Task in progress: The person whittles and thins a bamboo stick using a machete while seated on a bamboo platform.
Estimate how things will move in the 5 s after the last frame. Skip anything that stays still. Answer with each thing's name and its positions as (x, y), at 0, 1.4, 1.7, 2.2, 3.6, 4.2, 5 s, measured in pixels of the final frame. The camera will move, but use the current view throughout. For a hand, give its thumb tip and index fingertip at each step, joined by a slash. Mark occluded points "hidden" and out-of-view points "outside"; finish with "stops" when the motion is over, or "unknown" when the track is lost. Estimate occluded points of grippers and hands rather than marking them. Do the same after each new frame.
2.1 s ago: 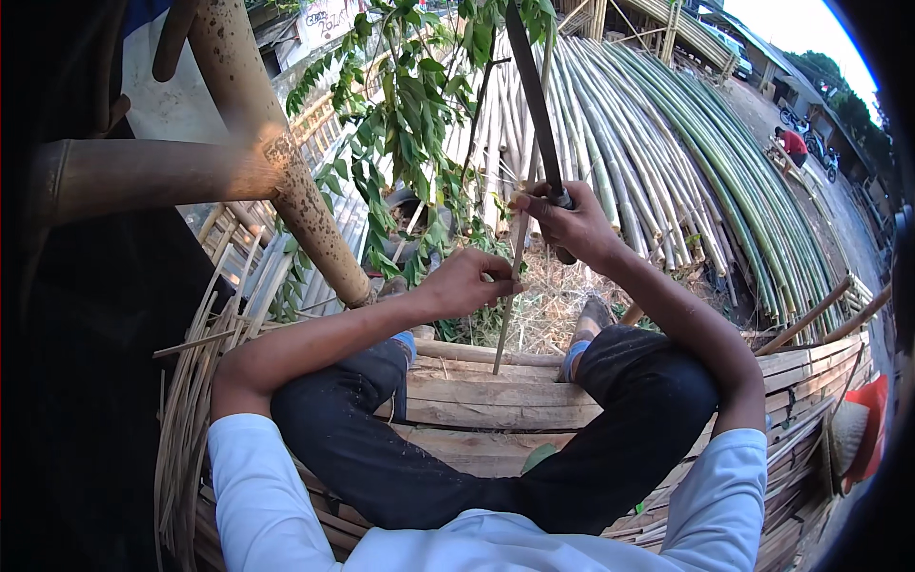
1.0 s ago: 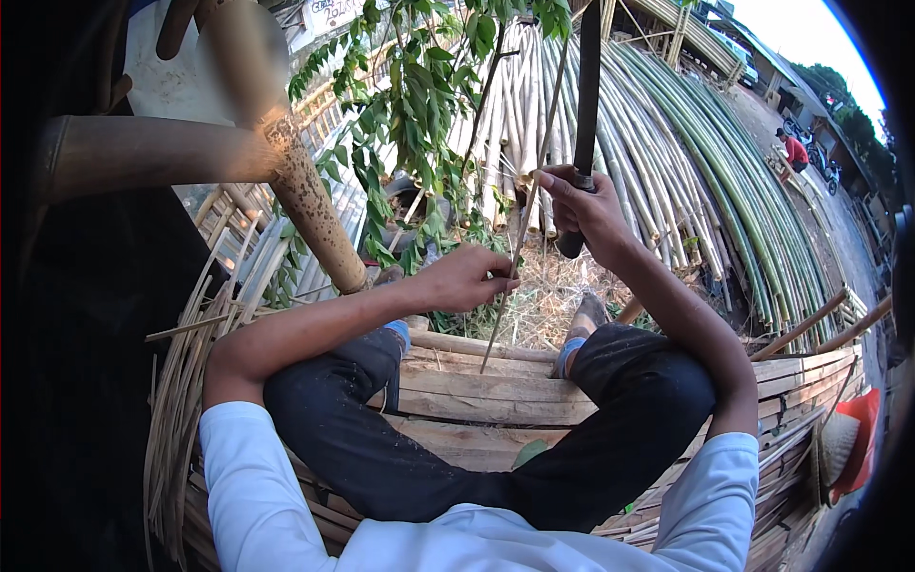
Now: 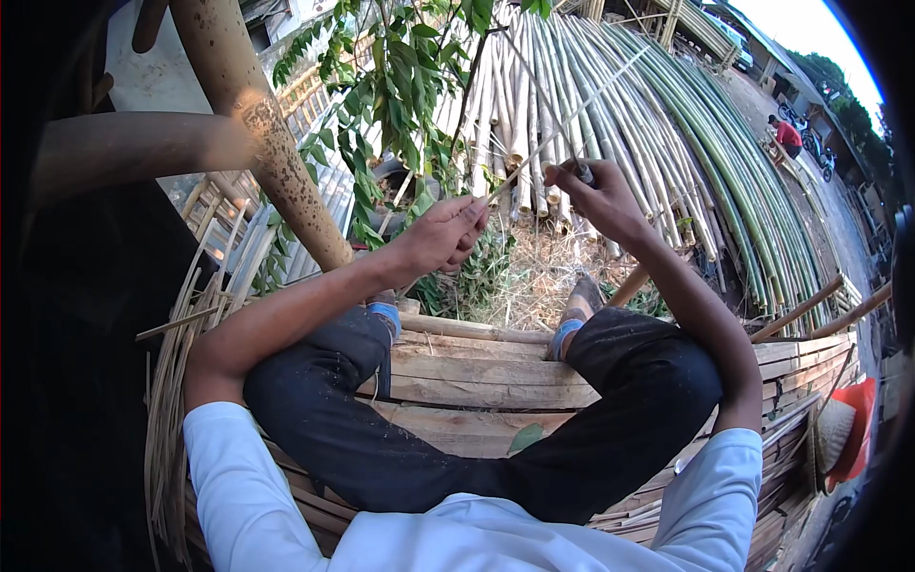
machete with dark handle: (550, 114) (453, 170) (443, 183) (456, 174) (538, 166) (575, 136) (584, 135)
thin bamboo stick: (550, 139) (558, 119) (556, 122) (548, 125) (541, 157) (539, 153) (532, 169)
left hand: (484, 203)/(486, 228) (489, 201)/(499, 207) (490, 207)/(492, 214) (489, 200)/(482, 207) (459, 222)/(451, 231) (444, 235)/(437, 238) (419, 242)/(416, 242)
right hand: (551, 166)/(555, 185) (513, 214)/(529, 215) (520, 216)/(529, 213) (544, 204)/(549, 203) (594, 199)/(599, 202) (618, 184)/(623, 195) (628, 180)/(635, 188)

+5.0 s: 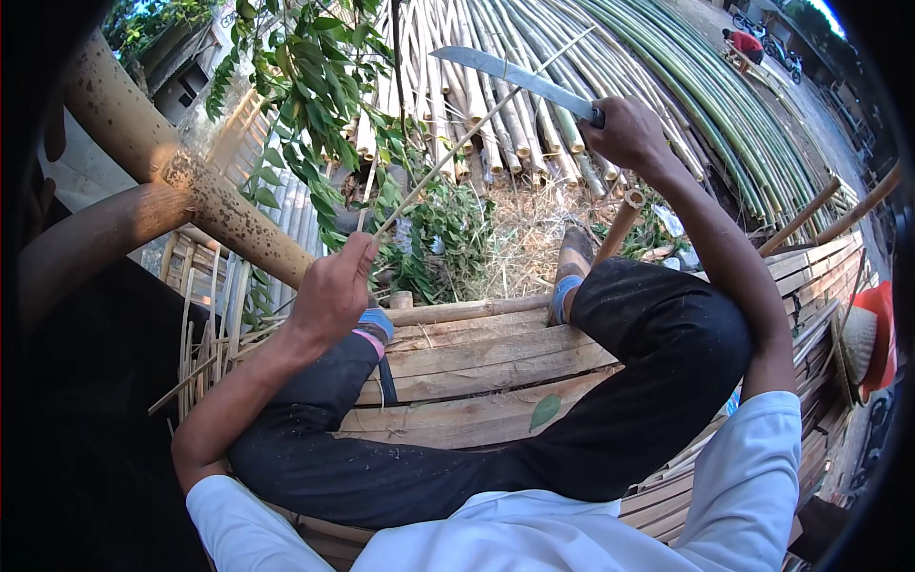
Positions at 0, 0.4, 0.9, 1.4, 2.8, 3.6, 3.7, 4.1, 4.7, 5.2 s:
machete with dark handle: (526, 80) (666, 94) (602, 60) (411, 168) (389, 206) (457, 123) (447, 129) (459, 116) (548, 58) (591, 63)
thin bamboo stick: (472, 132) (471, 115) (453, 145) (448, 112) (456, 102) (467, 103) (476, 105) (482, 102) (493, 113) (503, 122)
left hand: (369, 244)/(368, 246) (347, 257)/(346, 255) (365, 250)/(363, 264) (362, 240)/(366, 264) (416, 203)/(411, 238) (411, 211)/(414, 241) (413, 215)/(414, 246) (406, 219)/(409, 249) unknown
right hand: (588, 116)/(598, 123) (676, 107)/(681, 123) (587, 87)/(593, 103) (495, 180)/(507, 174) (492, 189)/(491, 180) (535, 154)/(543, 157) (529, 153)/(537, 154) (538, 138)/(545, 143) (584, 113)/(592, 129) (599, 92)/(614, 118)

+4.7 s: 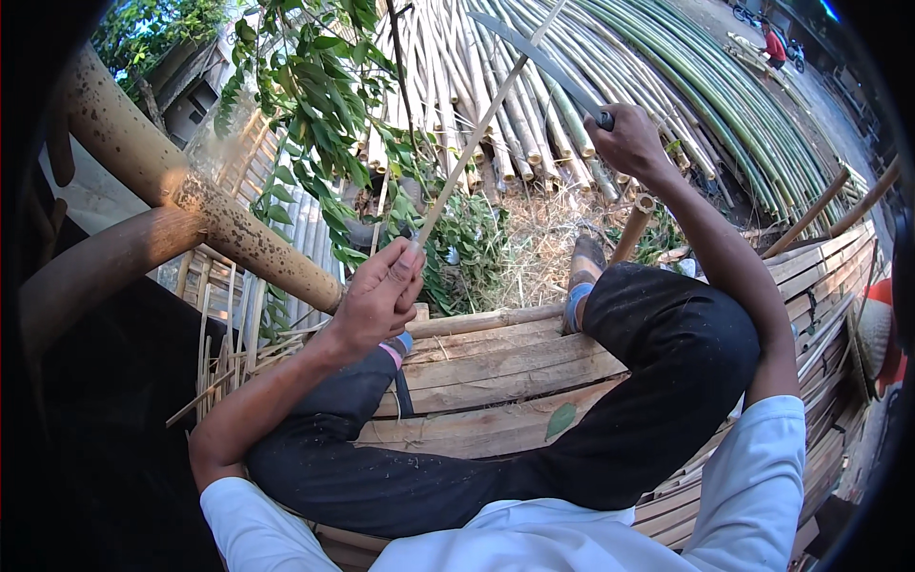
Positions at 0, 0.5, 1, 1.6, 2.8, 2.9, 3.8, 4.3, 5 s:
machete with dark handle: (548, 66) (591, 69) (649, 84) (534, 118) (388, 196) (406, 188) (401, 203) (394, 207) (433, 170)
thin bamboo stick: (493, 128) (503, 137) (533, 136) (417, 155) (455, 100) (465, 101) (477, 112) (477, 108) (482, 117)
right hand: (587, 121)/(596, 136) (600, 98)/(618, 123) (625, 98)/(629, 112) (590, 134)/(598, 131) (492, 192)/(499, 185) (503, 182)/(512, 175) (498, 204)/(503, 197) (499, 206)/(499, 200) (519, 186)/(523, 182)

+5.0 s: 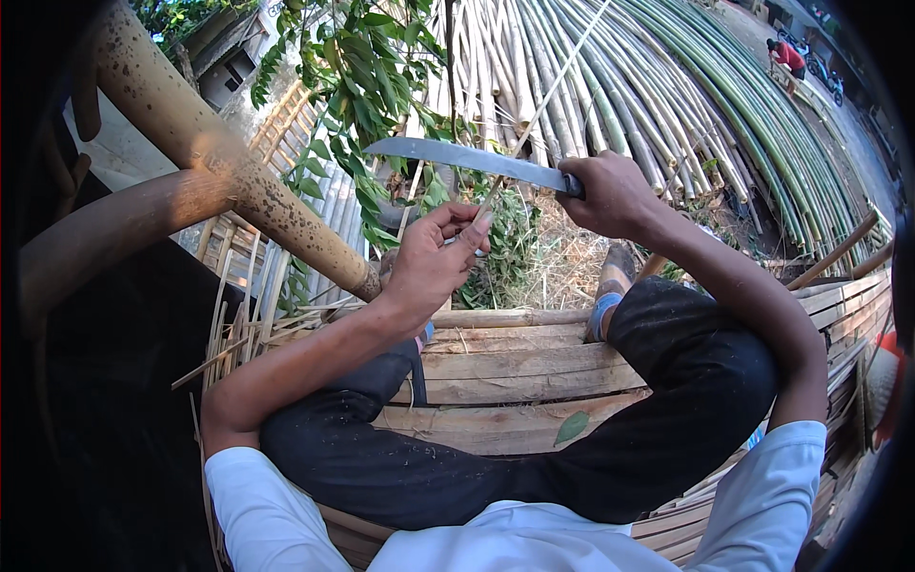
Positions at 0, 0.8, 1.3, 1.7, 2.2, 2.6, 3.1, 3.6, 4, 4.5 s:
machete with dark handle: (480, 160) (617, 102) (448, 184) (480, 162) (557, 117) (539, 106) (582, 106) (731, 106) (448, 159) (446, 168)
thin bamboo stick: (539, 113) (543, 137) (546, 117) (542, 122) (531, 136) (550, 131) (542, 141) (540, 136) (515, 117) (523, 118)
left hand: (488, 215)/(489, 216) (473, 229)/(480, 225) (477, 218)/(483, 218) (472, 221)/(475, 217) (468, 227)/(472, 225) (460, 231)/(465, 225) (438, 243)/(446, 230) (434, 237)/(439, 239) (440, 226)/(448, 238) (453, 228)/(451, 234)
right hand: (566, 188)/(569, 184) (623, 138)/(628, 157) (552, 200)/(554, 192) (572, 181)/(577, 179) (619, 160)/(627, 169) (607, 144)/(609, 145) (645, 140)/(650, 144) (707, 119)/(708, 134) (547, 182)/(553, 178) (548, 194)/(555, 188)

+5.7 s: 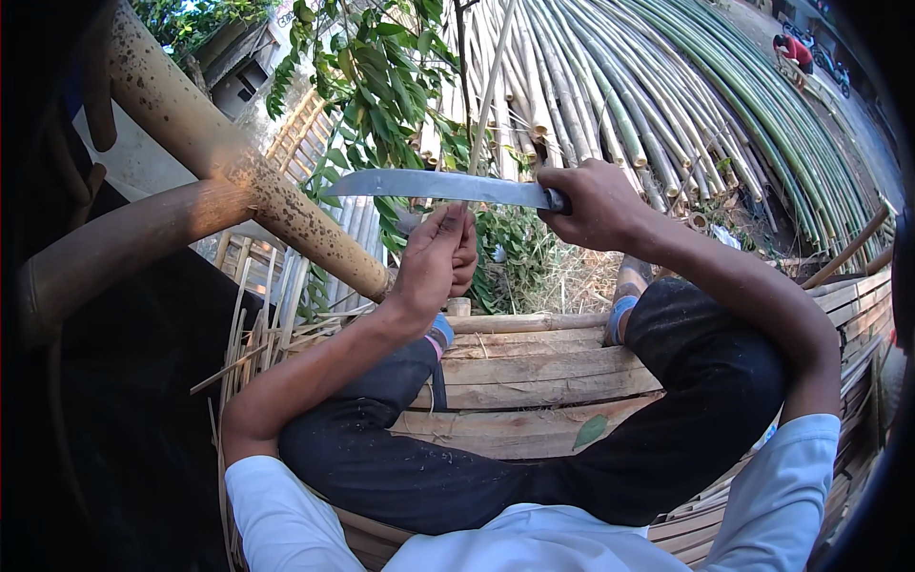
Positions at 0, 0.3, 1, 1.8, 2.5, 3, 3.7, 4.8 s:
machete with dark handle: (452, 186) (438, 208) (502, 164) (474, 203) (560, 147) (579, 130) (542, 168) (632, 103)
thin bamboo stick: (485, 112) (515, 110) (519, 116) (533, 123) (533, 145) (551, 134) (548, 140) (551, 208)
left hand: (458, 202)/(468, 231) (474, 211)/(480, 243) (469, 215)/(475, 250) (482, 225)/(484, 253) (481, 232)/(482, 259) (486, 229)/(485, 261) (485, 231)/(482, 264) (510, 257)/(507, 282)
right hand: (548, 204)/(553, 195) (546, 213)/(544, 199) (590, 187)/(591, 182) (569, 211)/(569, 203) (621, 183)/(623, 184) (623, 179)/(630, 184) (614, 187)/(615, 181) (599, 129)/(592, 145)

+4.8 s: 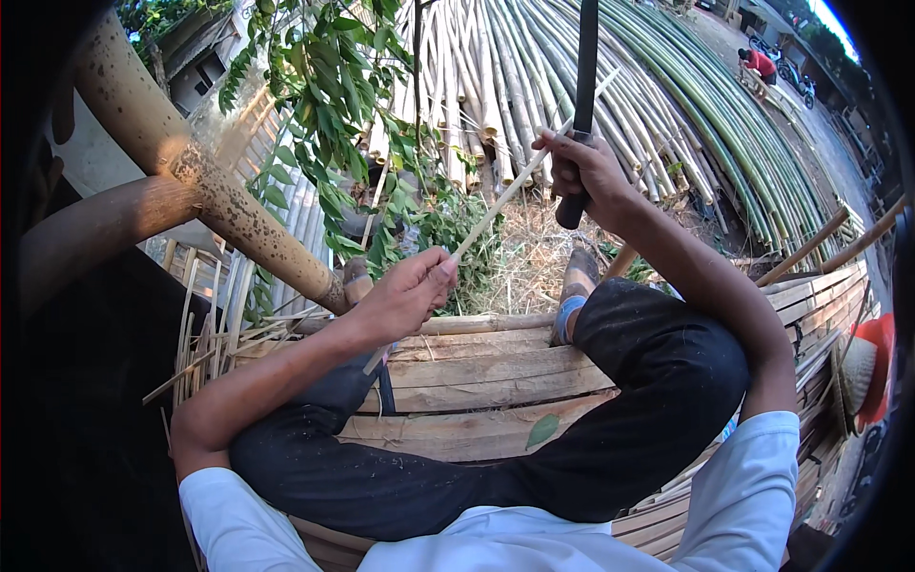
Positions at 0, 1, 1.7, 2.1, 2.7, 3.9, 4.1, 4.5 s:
machete with dark handle: (585, 103) (472, 148) (606, 95) (496, 137) (569, 106) (465, 157) (538, 91) (594, 80)
thin bamboo stick: (496, 207) (440, 213) (445, 218) (455, 213) (457, 213) (448, 216) (446, 230) (449, 228)
left hand: (453, 257)/(450, 283) (434, 232)/(434, 248) (433, 234)/(434, 257) (432, 244)/(435, 232) (431, 249)/(429, 237) (427, 241)/(427, 270) (427, 247)/(425, 276) (431, 239)/(425, 274)
right hand: (549, 128)/(541, 144) (553, 180)/(559, 181) (581, 141)/(581, 163) (566, 173)/(573, 172) (603, 162)/(611, 174) (555, 174)/(557, 171) (589, 148)/(594, 158) (584, 141)/(597, 166)

